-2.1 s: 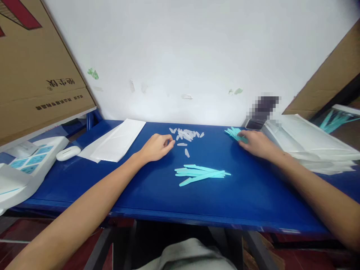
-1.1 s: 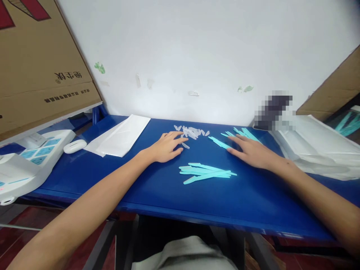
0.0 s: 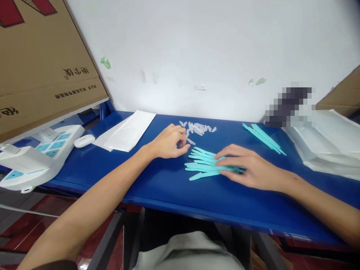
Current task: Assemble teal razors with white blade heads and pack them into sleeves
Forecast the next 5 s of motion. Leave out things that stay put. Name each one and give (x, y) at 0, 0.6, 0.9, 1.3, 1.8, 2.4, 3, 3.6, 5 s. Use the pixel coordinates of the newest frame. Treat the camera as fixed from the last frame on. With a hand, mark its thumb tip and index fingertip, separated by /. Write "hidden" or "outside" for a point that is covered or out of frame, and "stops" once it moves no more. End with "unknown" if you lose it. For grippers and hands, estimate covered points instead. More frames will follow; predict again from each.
left hand: (190, 146)/(180, 149) (193, 146)/(196, 148) (191, 145)/(197, 148) (188, 146)/(186, 149) (188, 145)/(176, 150) (198, 155)/(181, 154) (194, 148)/(179, 152) (196, 155)/(177, 154) (199, 161)/(178, 157)
right hand: (222, 171)/(215, 168) (219, 178)/(210, 176) (219, 179)/(209, 177) (218, 179)/(208, 175) (219, 179)/(207, 175) (222, 174)/(214, 173) (221, 176)/(211, 174) (221, 173)/(212, 172) (218, 182)/(207, 174)

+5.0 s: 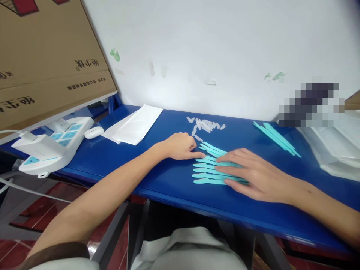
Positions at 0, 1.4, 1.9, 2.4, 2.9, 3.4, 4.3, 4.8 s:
teal razor: hidden hidden hidden (222, 152) (226, 151) (234, 141) (265, 137) hidden
left hand: (206, 157)/(184, 153) (201, 147)/(191, 150) (201, 147)/(190, 150) (198, 147)/(204, 147) (198, 148)/(205, 147) (199, 145)/(207, 139) (197, 145)/(207, 139) (200, 148)/(204, 148)
right hand: (226, 180)/(214, 171) (231, 165)/(224, 160) (232, 165)/(224, 163) (232, 164)/(220, 159) (235, 154)/(226, 155) (245, 144)/(235, 145) (254, 137)/(254, 139) (233, 151)/(230, 151)

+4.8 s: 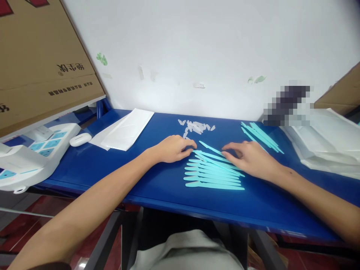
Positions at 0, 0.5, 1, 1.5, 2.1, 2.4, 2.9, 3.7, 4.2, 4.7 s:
pair of teal razors: (217, 153) (217, 152) (219, 150) (215, 151) (215, 152) (214, 151) (218, 147) stops
left hand: (191, 151)/(195, 150) (193, 151)/(197, 153) (193, 150)/(194, 153) (194, 149)/(190, 150) (196, 146)/(192, 147) (195, 147)/(193, 147) (182, 138)/(187, 137) (176, 137)/(181, 138) (183, 144)/(185, 144) (180, 141)/(184, 144)
right hand: (223, 152)/(221, 152) (223, 151)/(223, 153) (222, 150)/(229, 154) (221, 152)/(223, 155) (220, 155)/(216, 155) (221, 154)/(217, 155) (225, 151)/(229, 154) (225, 149)/(227, 152) stops

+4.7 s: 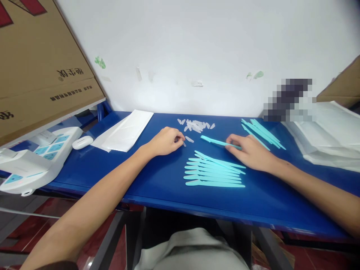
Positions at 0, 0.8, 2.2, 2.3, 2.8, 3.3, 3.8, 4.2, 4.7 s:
pair of teal razors: (219, 143) (218, 140) (210, 147) (211, 147) (213, 145) (213, 142) (210, 146) stops
left hand: (180, 140)/(184, 143) (187, 143)/(188, 145) (192, 145)/(196, 148) (192, 147)/(196, 148) (195, 145)/(197, 144) (192, 144)/(195, 143) (194, 146)/(195, 144) (186, 133)/(190, 130) (183, 136)/(190, 132)
right hand: (225, 145)/(229, 148) (227, 143)/(227, 145) (225, 149)/(212, 145) (224, 150)/(212, 146) (219, 147)/(212, 146) (225, 153)/(227, 154) (223, 161)/(218, 160) (227, 159)/(226, 160) (227, 153)/(227, 154)

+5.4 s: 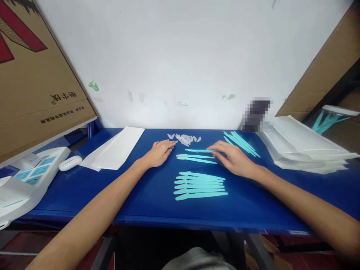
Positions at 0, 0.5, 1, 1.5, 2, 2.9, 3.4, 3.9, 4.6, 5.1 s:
teal razor: (202, 151) (204, 145) (200, 152) (200, 153) (200, 154) (198, 160) (199, 162) (197, 164) (198, 165) (198, 162)
translucent white blade cap: hidden (168, 150) (168, 154) (169, 154) (171, 155) (177, 163) (180, 164) (181, 165) (185, 165) (185, 163)
left hand: (171, 149)/(177, 145) (168, 151)/(170, 151) (167, 151)/(169, 153) (167, 154)/(171, 155) (169, 155)/(172, 156) (176, 166)/(171, 164) (179, 166)/(172, 164) (182, 168)/(175, 165) (185, 167)/(184, 166) (185, 164)/(175, 170)
right hand: (213, 153)/(206, 152) (216, 149)/(208, 147) (212, 154)/(204, 153) (212, 154)/(204, 153) (212, 155)/(204, 154) (213, 162)/(200, 160) (212, 163)/(200, 161) (210, 165)/(198, 164) (205, 165)/(196, 163) (208, 163)/(197, 159)

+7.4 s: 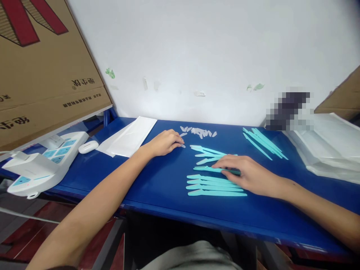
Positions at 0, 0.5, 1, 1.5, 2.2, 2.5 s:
pair of teal razors: (217, 170) (218, 163) (225, 152) stops
translucent white blade cap: (183, 146) (183, 147) (183, 151) (181, 146) (188, 157) (190, 158)
left hand: (181, 144)/(184, 146) (181, 147)/(183, 147) (184, 153)/(185, 150) (188, 143)/(194, 140) (197, 157)/(191, 152) (197, 159)/(191, 154)
right hand: (222, 171)/(210, 170) (226, 163)/(214, 163) (222, 158)/(224, 157) (225, 153)/(225, 152) (226, 153)/(221, 150) (227, 152)/(223, 153)

